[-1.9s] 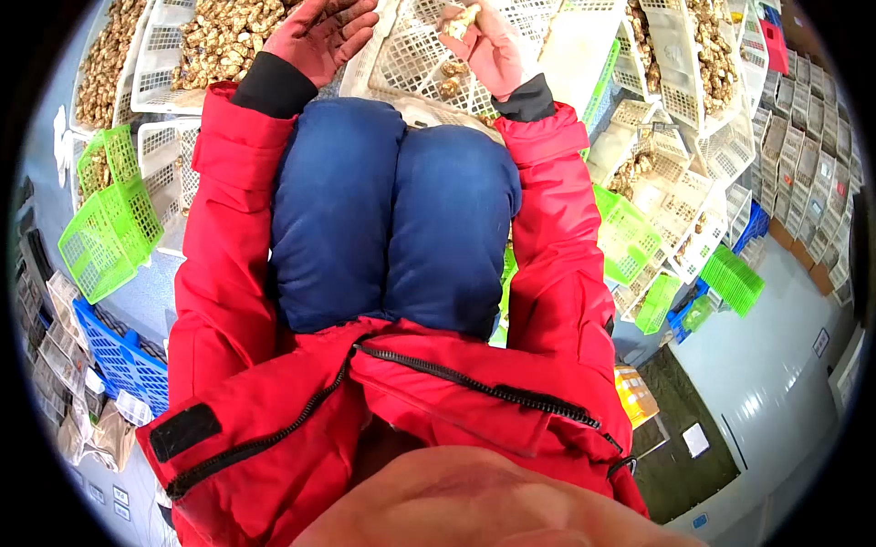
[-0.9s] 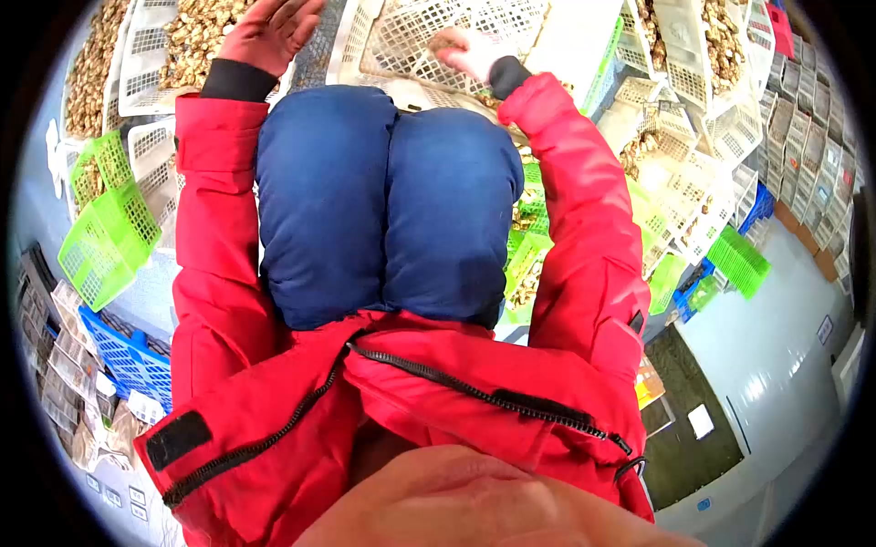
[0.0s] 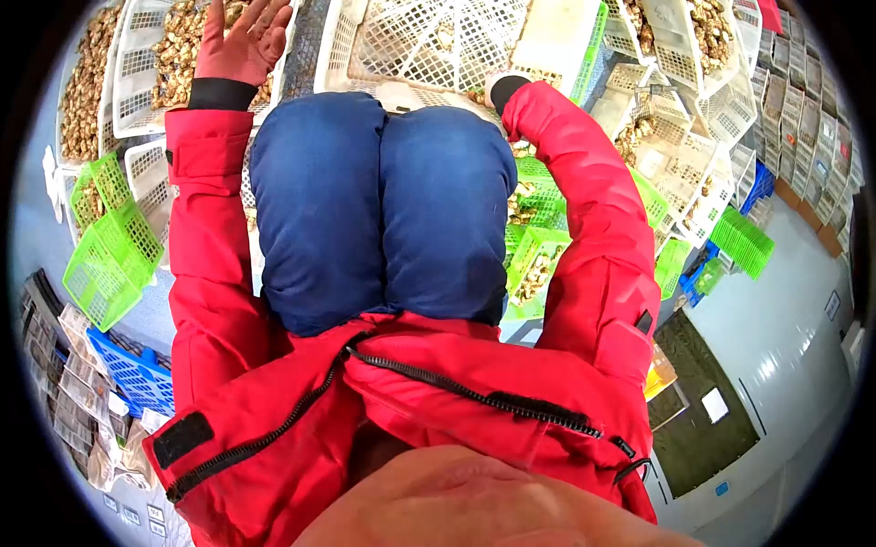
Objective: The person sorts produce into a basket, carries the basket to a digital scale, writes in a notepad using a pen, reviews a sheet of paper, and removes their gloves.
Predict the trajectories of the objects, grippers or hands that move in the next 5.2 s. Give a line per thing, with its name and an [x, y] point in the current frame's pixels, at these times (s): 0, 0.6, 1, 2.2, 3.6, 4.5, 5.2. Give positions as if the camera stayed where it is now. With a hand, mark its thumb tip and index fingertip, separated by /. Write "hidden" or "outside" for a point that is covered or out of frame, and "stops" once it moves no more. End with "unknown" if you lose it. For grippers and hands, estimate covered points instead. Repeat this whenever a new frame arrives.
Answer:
large white plastic basket: [449, 30] [449, 30] [449, 30] [449, 30] [449, 30] [449, 30] outside
small brown mushroom: [478, 96] [387, 1] [239, 12] hidden hidden hidden hidden
small tan mushroom: hidden hidden [441, 30] outside [556, 304] hidden hidden
left hand: [229, 5]/outside [376, 16]/[393, 19] [228, 10]/outside [335, 9]/[340, 8] [182, 21]/[201, 7] [187, 81]/[208, 70] [189, 153]/[203, 136]
right hand: [485, 94]/[492, 79] [415, 12]/outside [436, 38]/[445, 16] outside [560, 310]/[565, 298] [569, 253]/[573, 250] [589, 80]/[569, 78]

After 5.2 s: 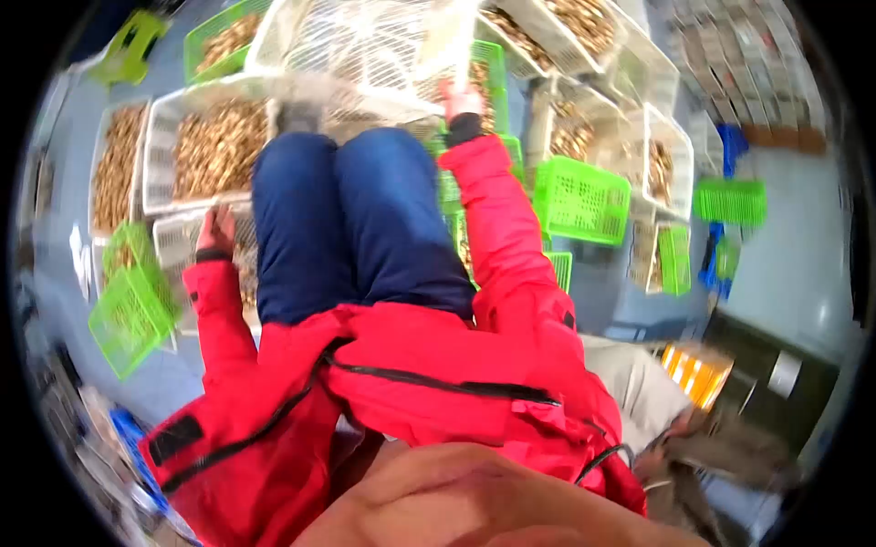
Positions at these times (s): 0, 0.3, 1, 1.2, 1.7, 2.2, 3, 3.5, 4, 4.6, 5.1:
large white plastic basket: [367, 38] outside [123, 255] [140, 183] [163, 164] [139, 148] [139, 148] [139, 148] [139, 148] hidden hidden
left hand: [208, 211]/[218, 203] [195, 211]/[201, 190] [139, 307]/[140, 295] [139, 233]/[144, 231] [163, 186]/[176, 184] [146, 190]/[177, 191] unknown
right hand: [450, 80]/[445, 89] [410, 35]/[426, 25] [161, 229]/[153, 208] [238, 124]/[239, 101] [402, 14]/[403, 15] outside/[240, 18] unknown

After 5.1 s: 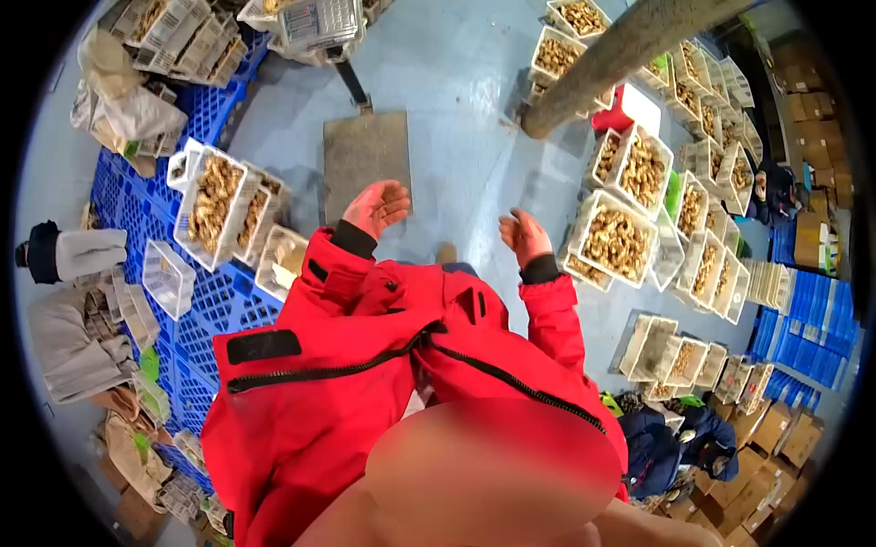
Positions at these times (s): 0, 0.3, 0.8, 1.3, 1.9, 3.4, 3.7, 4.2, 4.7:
left hand: [377, 186]/[393, 185] [416, 4]/[430, 7] outside outside outside outside outside outside outside
right hand: [524, 216]/[513, 211] outside outside outside outside outside outside outside outside

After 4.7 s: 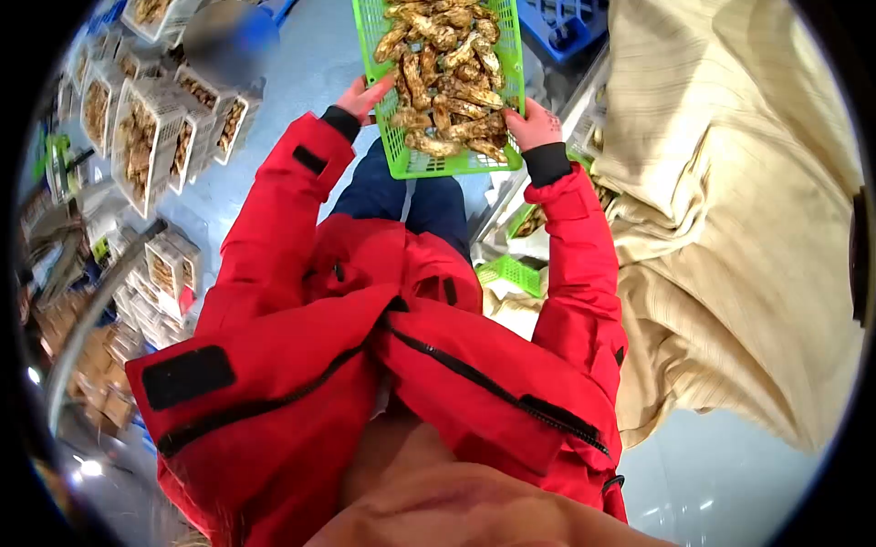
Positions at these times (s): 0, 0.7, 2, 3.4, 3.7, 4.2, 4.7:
green basket of large mushrooms: [443, 75] [371, 98] [381, 136] outside outside outside hidden
left hand: [384, 82]/[386, 74] [362, 159]/[359, 161] [404, 184]/[400, 178] [306, 129]/[314, 123] [256, 99]/[270, 95] [234, 106]/[234, 99] outside
right hand: [508, 110]/[513, 108] [435, 65]/[428, 48] outside outside outside outside outside

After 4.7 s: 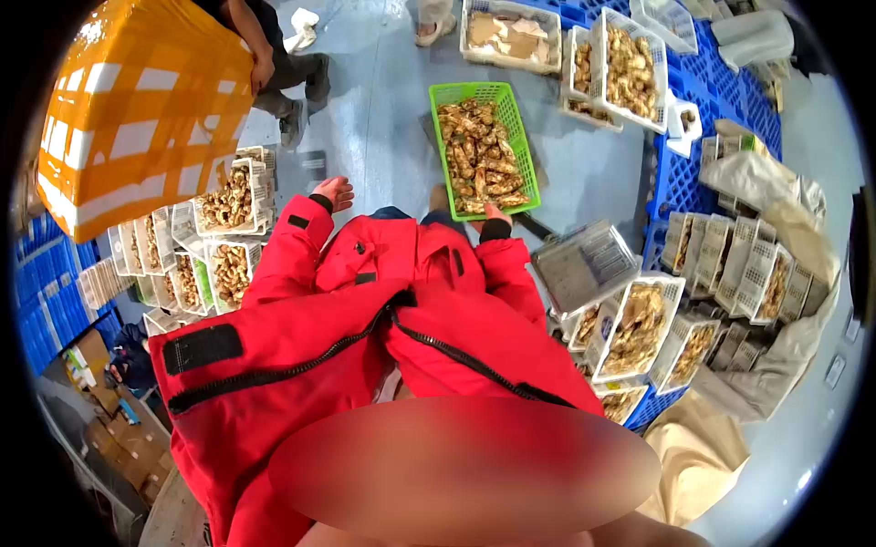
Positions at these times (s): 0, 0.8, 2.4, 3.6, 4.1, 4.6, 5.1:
green basket of large mushrooms: [482, 150] outside hidden hidden hidden hidden hidden
left hand: [334, 179]/[346, 184] [288, 4]/[297, 6] outside unknown
right hand: [471, 226]/[484, 213] outside outside unknown

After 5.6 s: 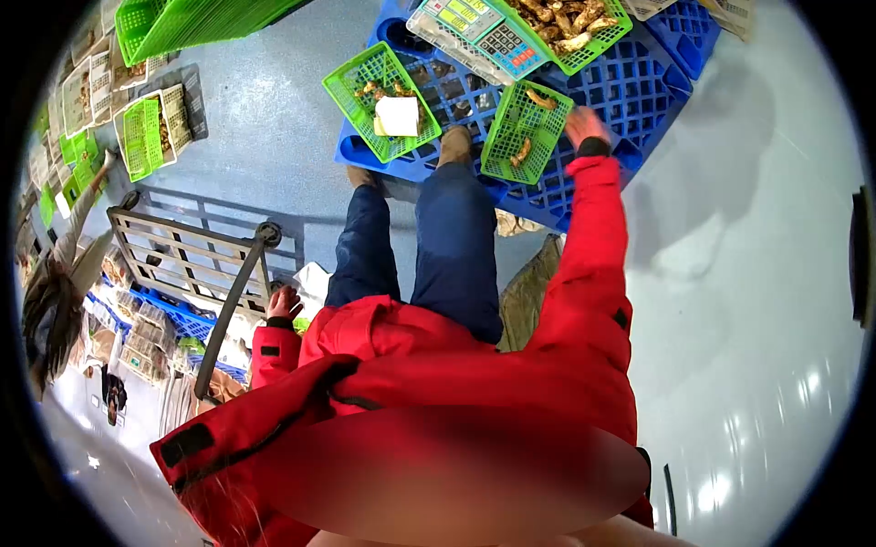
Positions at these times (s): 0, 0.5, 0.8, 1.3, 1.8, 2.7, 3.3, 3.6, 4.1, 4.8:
green basket of large mushrooms: [564, 19] [564, 19] [564, 19] [564, 19] [564, 19] [564, 19] [557, 13] [542, 3] [535, 1] [539, 6]
slender brown matsutake mushroom: hidden hidden hidden hidden [493, 20] [409, 132] [410, 112] [486, 37] [490, 7] [474, 30]
thick large-capped matsutake mushroom: hidden hidden hidden hidden outside [387, 92] [392, 72] [465, 1] hidden hidden
left hand: [279, 289]/[286, 285] [267, 284]/[279, 277] [270, 272]/[274, 265] [344, 109]/[355, 100] [476, 1]/[492, 5] [397, 106]/[408, 100] [399, 84]/[412, 83] [474, 15]/[476, 13] outside [457, 10]/[482, 22]
right hand: [584, 108]/[575, 108] [481, 181]/[478, 177] [507, 186]/[506, 180] outside outside [477, 119]/[476, 106] [576, 51]/[582, 42] [590, 42]/[592, 34] [618, 33]/[617, 22] [586, 25]/[588, 19]

